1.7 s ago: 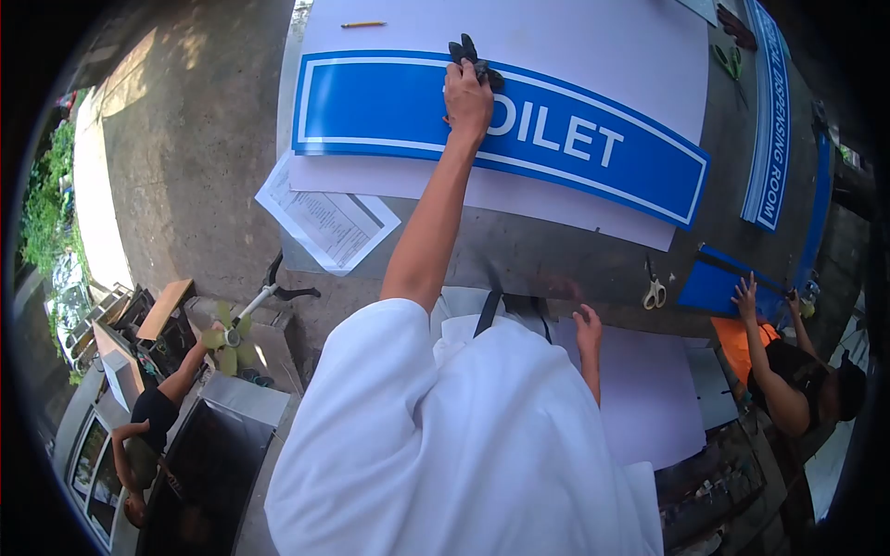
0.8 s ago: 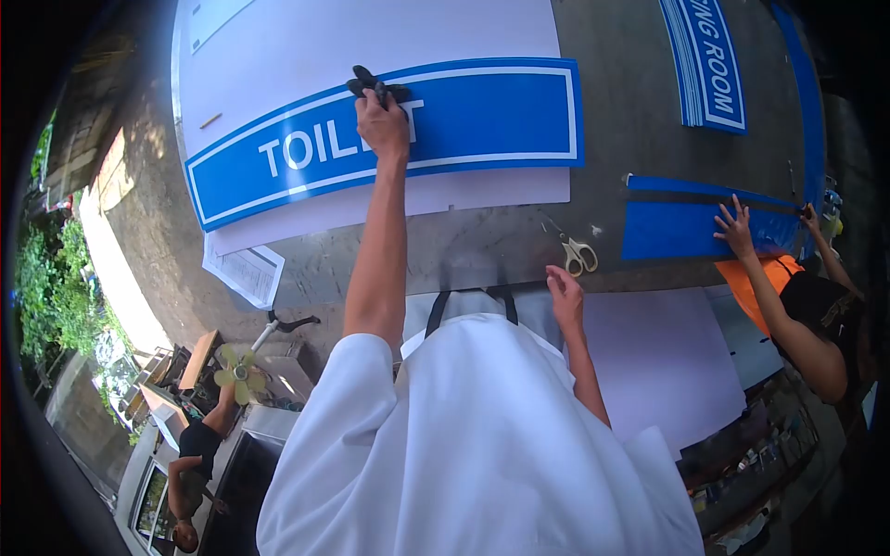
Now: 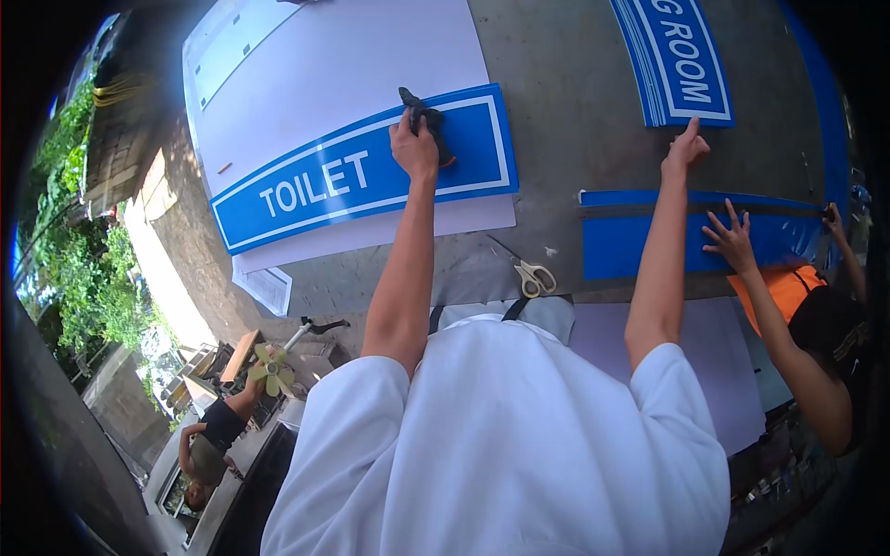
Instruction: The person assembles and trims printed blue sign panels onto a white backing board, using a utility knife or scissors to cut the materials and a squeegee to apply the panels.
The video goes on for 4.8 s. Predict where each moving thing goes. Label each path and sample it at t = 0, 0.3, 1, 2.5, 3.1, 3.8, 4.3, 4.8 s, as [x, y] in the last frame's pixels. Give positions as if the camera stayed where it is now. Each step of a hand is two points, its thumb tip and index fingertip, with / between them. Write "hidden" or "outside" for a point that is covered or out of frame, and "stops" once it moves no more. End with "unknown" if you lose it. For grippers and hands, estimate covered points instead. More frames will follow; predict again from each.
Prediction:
black work glove: [427, 122] [575, 182] [551, 134] stops
blue MEDICAL DISPENSING ROOM sign: [681, 42] [679, 35] outside [394, 217] [341, 182] [341, 173] [341, 165] [338, 172]
left hand: [428, 118]/[419, 106] [561, 184]/[573, 163] [540, 118]/[527, 105] [384, 285]/[376, 250] [316, 230]/[309, 211] [309, 217]/[313, 215] [308, 216]/[314, 223] [315, 228]/[305, 234]
right hand: [688, 114]/[690, 130] [689, 102]/[703, 126] [703, 123]/[709, 128] [623, 298]/[640, 274] [513, 151]/[520, 126] [505, 141]/[514, 118] [505, 141]/[515, 121] [543, 156]/[558, 135]

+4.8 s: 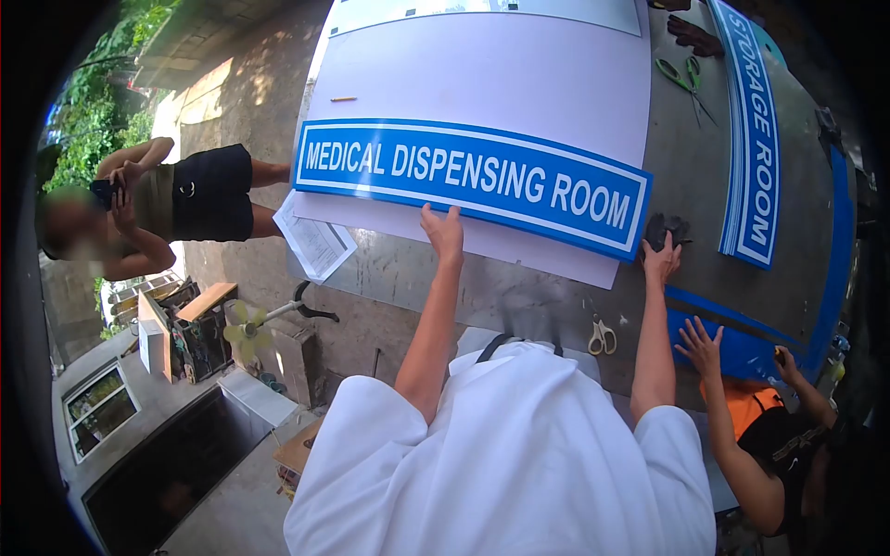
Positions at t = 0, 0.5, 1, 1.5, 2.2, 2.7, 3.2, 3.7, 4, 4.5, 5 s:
black work glove: [665, 232] [617, 241] [568, 172] [603, 206] [608, 214] [346, 152] [343, 155] [300, 130] [335, 135] [285, 160] [299, 177]
left hand: [454, 207]/[427, 207] [582, 258]/[568, 222] [583, 205]/[574, 180] [575, 224]/[606, 214] [600, 228]/[606, 201] [346, 164]/[342, 148] [337, 164]/[334, 150] [292, 132]/[288, 128] [336, 144]/[338, 132] [283, 155]/[281, 150] [298, 178]/[295, 173]
right hand: [657, 243]/[672, 233] [635, 265]/[645, 244] [695, 395]/[687, 371] [678, 533]/[690, 499] [533, 306]/[541, 290] [498, 305]/[505, 296] [523, 318]/[528, 312] [517, 338]/[522, 333] [511, 339]/[516, 336] [512, 327]/[517, 322] [527, 326]/[533, 320]

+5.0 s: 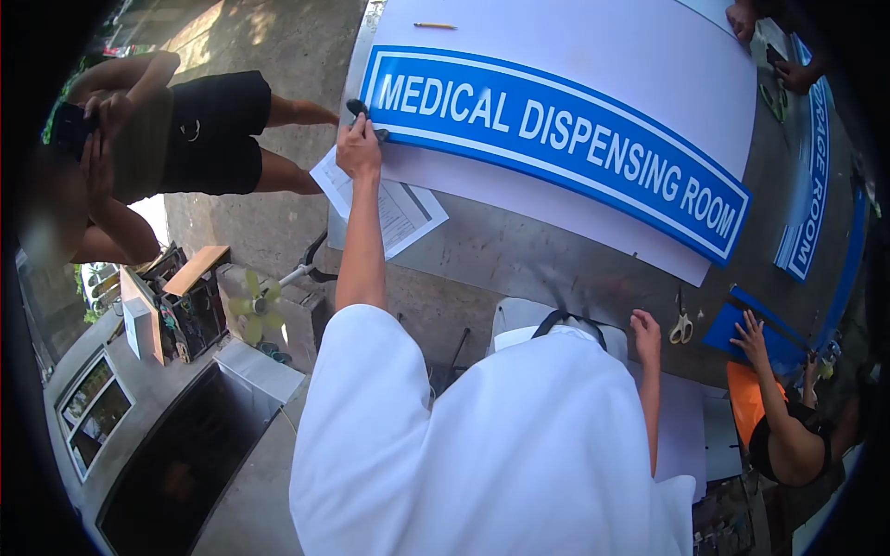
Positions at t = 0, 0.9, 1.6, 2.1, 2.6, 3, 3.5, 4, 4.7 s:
black work glove: [364, 120] [651, 273] [645, 267] stops
blue STORAGE ROOM sign: [815, 167] [815, 167] [814, 175] [826, 186] [849, 252] [827, 267] [769, 259] [620, 186] [616, 151]
left hand: [369, 120]/[362, 113] [655, 294]/[653, 271] [705, 298]/[701, 283] [697, 298]/[691, 284] [811, 227]/[803, 231] [828, 211]/[827, 205] [766, 320]/[764, 274] [617, 238]/[592, 203] [596, 182]/[570, 158]
right hand: [631, 316]/[632, 309] [785, 269]/[777, 273] [779, 255]/[778, 271] [796, 276]/[794, 275] [819, 330]/[819, 323] [786, 394]/[787, 386] [770, 395]/[774, 383] [720, 309]/[724, 296] [729, 248]/[738, 240]

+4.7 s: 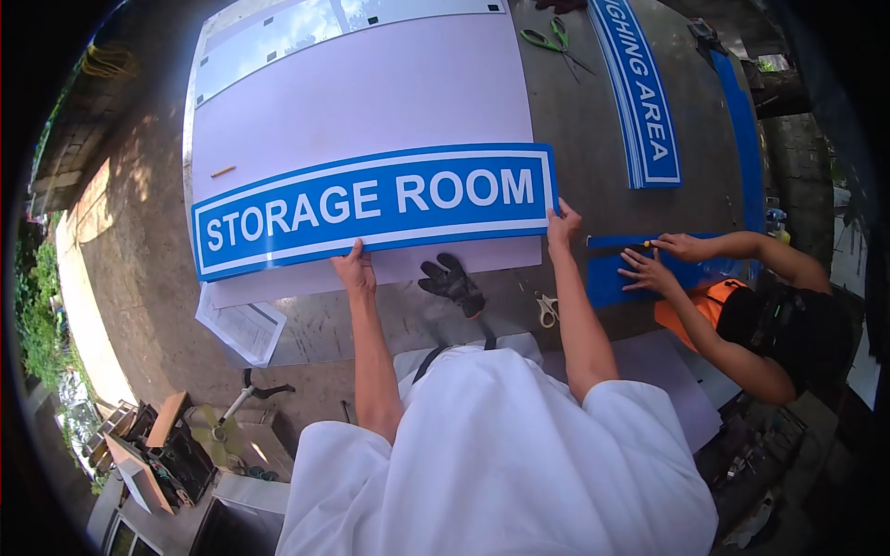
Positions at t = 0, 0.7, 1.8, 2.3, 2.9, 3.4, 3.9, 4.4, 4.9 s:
black work glove: [453, 284] [453, 284] [505, 258] [539, 191] [538, 194] [479, 180] [498, 184] [511, 187] [521, 189]
blue STORAGE ROOM sign: [373, 200] [373, 200] [395, 197] stops
left hand: [360, 239]/[336, 230] [361, 239]/[360, 250] [505, 254]/[506, 236] [555, 194]/[554, 192] [550, 212]/[554, 209] [486, 148]/[477, 143] [504, 153]/[498, 150] [517, 152]/[510, 149] [523, 159]/[517, 156]
right hand: [551, 209]/[559, 197] [547, 209]/[557, 200] [550, 219]/[566, 215] [539, 223]/[559, 219] stops

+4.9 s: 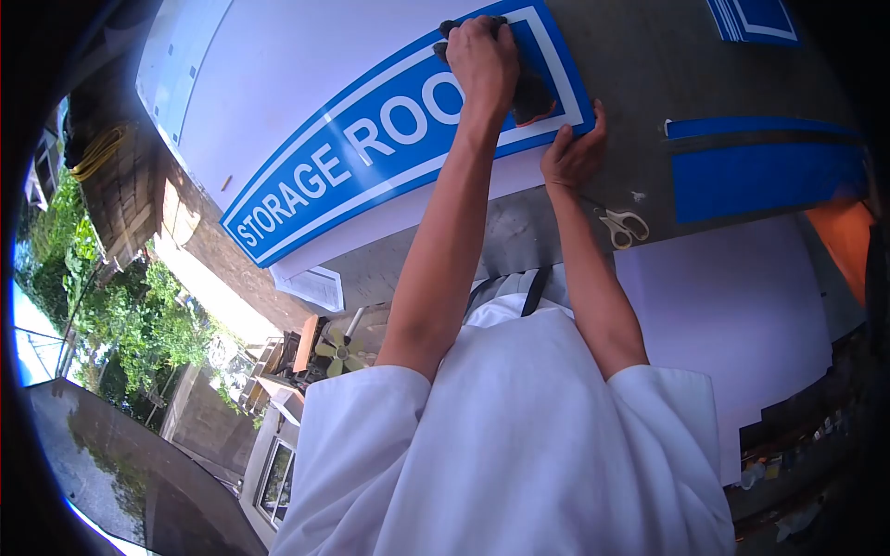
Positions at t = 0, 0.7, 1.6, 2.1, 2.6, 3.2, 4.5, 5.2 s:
black work glove: [517, 76] [500, 80] [516, 73] [449, 107] [574, 68] [431, 108] [242, 234] [246, 231]
left hand: [501, 30]/[492, 27] [473, 35]/[465, 33] [493, 22]/[482, 25] [420, 84]/[411, 63] [602, 95]/[621, 56] [420, 99]/[432, 63] [245, 226]/[229, 213] [244, 224]/[235, 212]
right hand: [565, 123]/[601, 106] [563, 122]/[601, 105] [565, 124]/[600, 104] [564, 123]/[598, 105] [564, 136]/[593, 118] [645, 281]/[643, 276] [493, 336]/[498, 329] [470, 342]/[477, 333]

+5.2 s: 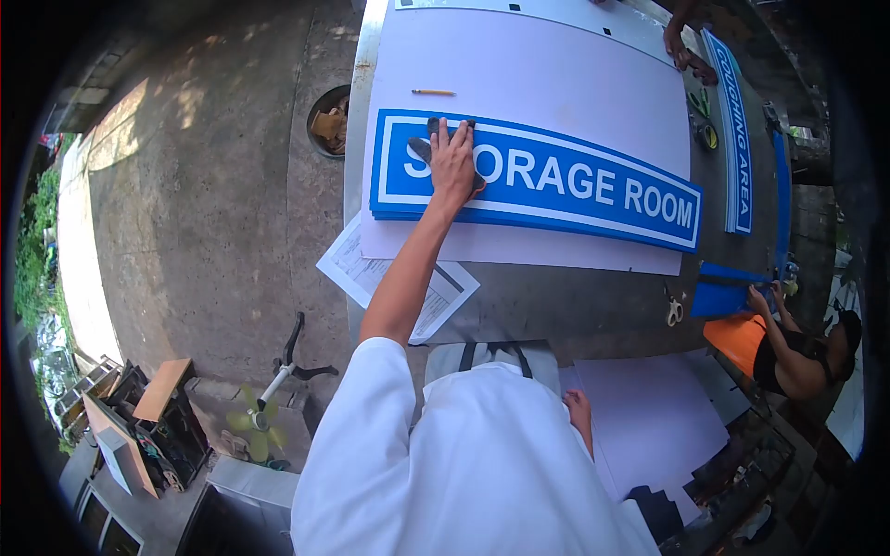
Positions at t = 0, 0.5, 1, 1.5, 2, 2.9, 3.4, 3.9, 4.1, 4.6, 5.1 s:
black work glove: [445, 153] [471, 250] [512, 464] [552, 404] [612, 399] [608, 328] [644, 277] [804, 312] [804, 312] [804, 312] hidden
left hand: [461, 146]/[468, 125] [487, 236]/[487, 207] [524, 465]/[522, 462] [558, 410]/[561, 406] [628, 388]/[616, 387] [609, 310]/[591, 313] [635, 284]/[619, 278] unknown
right hand: [568, 396]/[569, 390] [459, 468]/[458, 463] [455, 430]/[458, 428] [578, 452]/[576, 449] [642, 403]/[638, 403] [727, 252]/[720, 257] [735, 218]/[725, 230] unknown

